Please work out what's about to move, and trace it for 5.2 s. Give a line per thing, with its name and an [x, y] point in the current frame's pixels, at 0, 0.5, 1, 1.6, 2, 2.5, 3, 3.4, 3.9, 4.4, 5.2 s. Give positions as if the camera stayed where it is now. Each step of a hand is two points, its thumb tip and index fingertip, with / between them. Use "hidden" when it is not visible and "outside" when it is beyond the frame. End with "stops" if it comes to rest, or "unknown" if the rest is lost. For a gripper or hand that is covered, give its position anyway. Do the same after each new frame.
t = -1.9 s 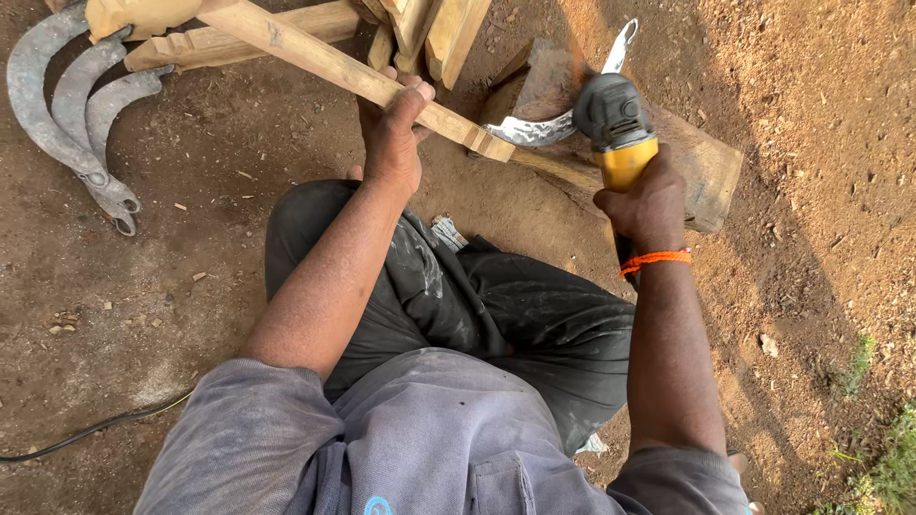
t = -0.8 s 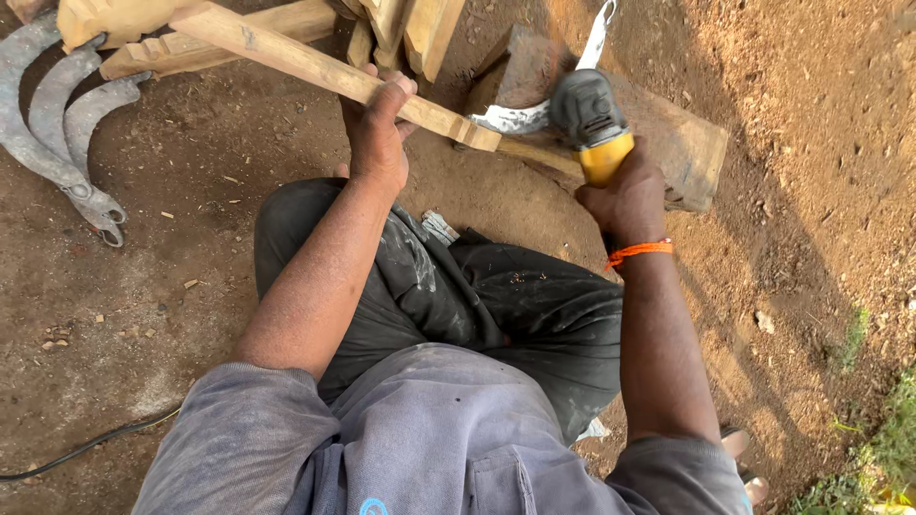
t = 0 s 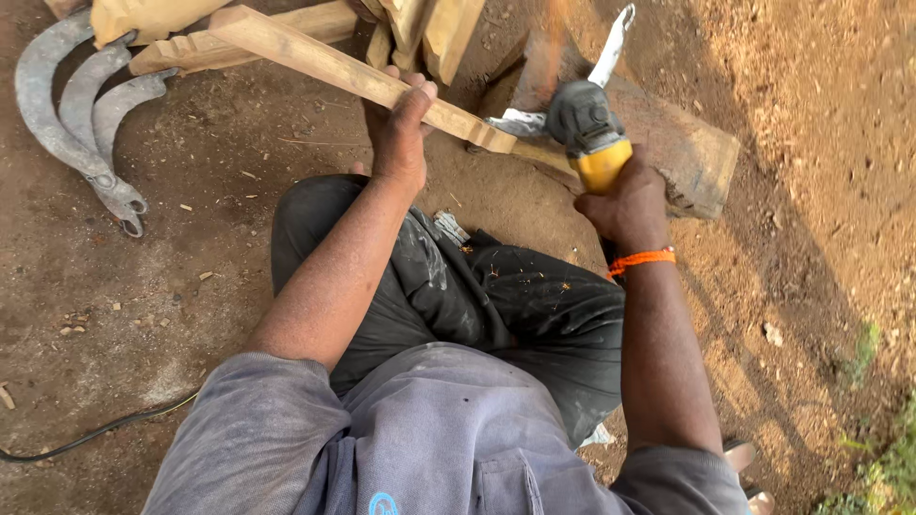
yellow angle grinder: [601, 160] [592, 173] [576, 166] [609, 162] [626, 158] [628, 155] [622, 167] [600, 167] [646, 144] [715, 238] [687, 178]
shiny curved blade with wooden handle: [415, 104] [422, 107] [422, 108] [414, 100] [412, 98] [411, 100] [409, 94] [411, 92] [407, 92] [487, 209] [497, 202]
left hand: [429, 95]/[394, 71] [430, 96]/[395, 71] [432, 98]/[398, 73] [427, 93]/[394, 68] [430, 94]/[395, 66] [428, 93]/[392, 67] [429, 89]/[392, 61] [427, 87]/[391, 58] [430, 90]/[397, 57] [527, 221]/[508, 156] [496, 230]/[511, 237]
right hand: [577, 205]/[619, 162] [569, 208]/[608, 164] [566, 211]/[600, 164] [584, 194]/[623, 146] [598, 195]/[639, 152] [595, 193]/[632, 149] [597, 198]/[629, 151] [585, 197]/[617, 149] [618, 183]/[653, 138] [676, 256]/[717, 224] [661, 212]/[701, 189]

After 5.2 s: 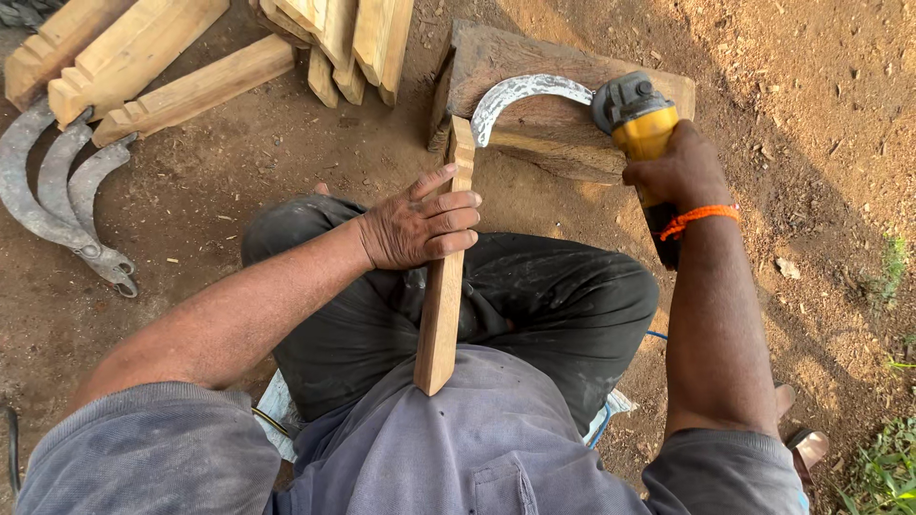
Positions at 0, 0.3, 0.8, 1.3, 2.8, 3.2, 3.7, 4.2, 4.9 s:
yellow angle grinder: [648, 139] [644, 126] [635, 127] [611, 115] [601, 115] [591, 115] [599, 110] [586, 115] [581, 116]
right hand: [629, 178]/[667, 146] [620, 169]/[660, 132] [614, 167]/[652, 130] [601, 160]/[639, 121] [591, 159]/[631, 114] [587, 160]/[626, 113] [579, 158]/[616, 111] [575, 157]/[609, 109] [569, 162]/[598, 113]

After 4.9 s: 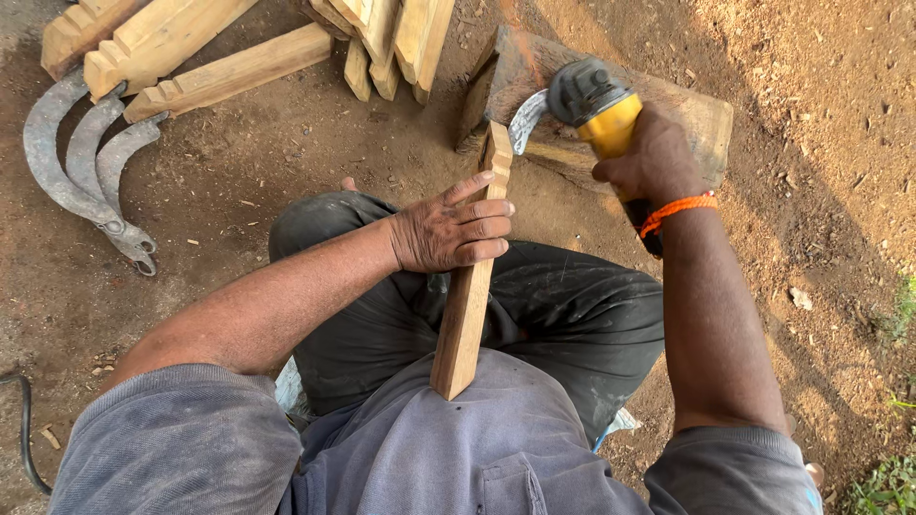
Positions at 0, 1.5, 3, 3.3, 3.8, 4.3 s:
yellow angle grinder: [614, 130] [603, 144] [663, 173] [601, 162] [707, 181] [697, 277]
shiny curved blade with wooden handle: [485, 209] [484, 210] [485, 207] [486, 209] [481, 211] [419, 129]
left hand: [491, 245]/[505, 246] [490, 245]/[503, 246] [489, 241]/[502, 244] [490, 243]/[502, 245] [490, 235]/[502, 230] [446, 148]/[402, 82]
right hand: [599, 176]/[632, 128] [587, 188]/[613, 149] [636, 206]/[657, 165] [590, 201]/[602, 149] [681, 205]/[712, 177] [701, 289]/[685, 250]

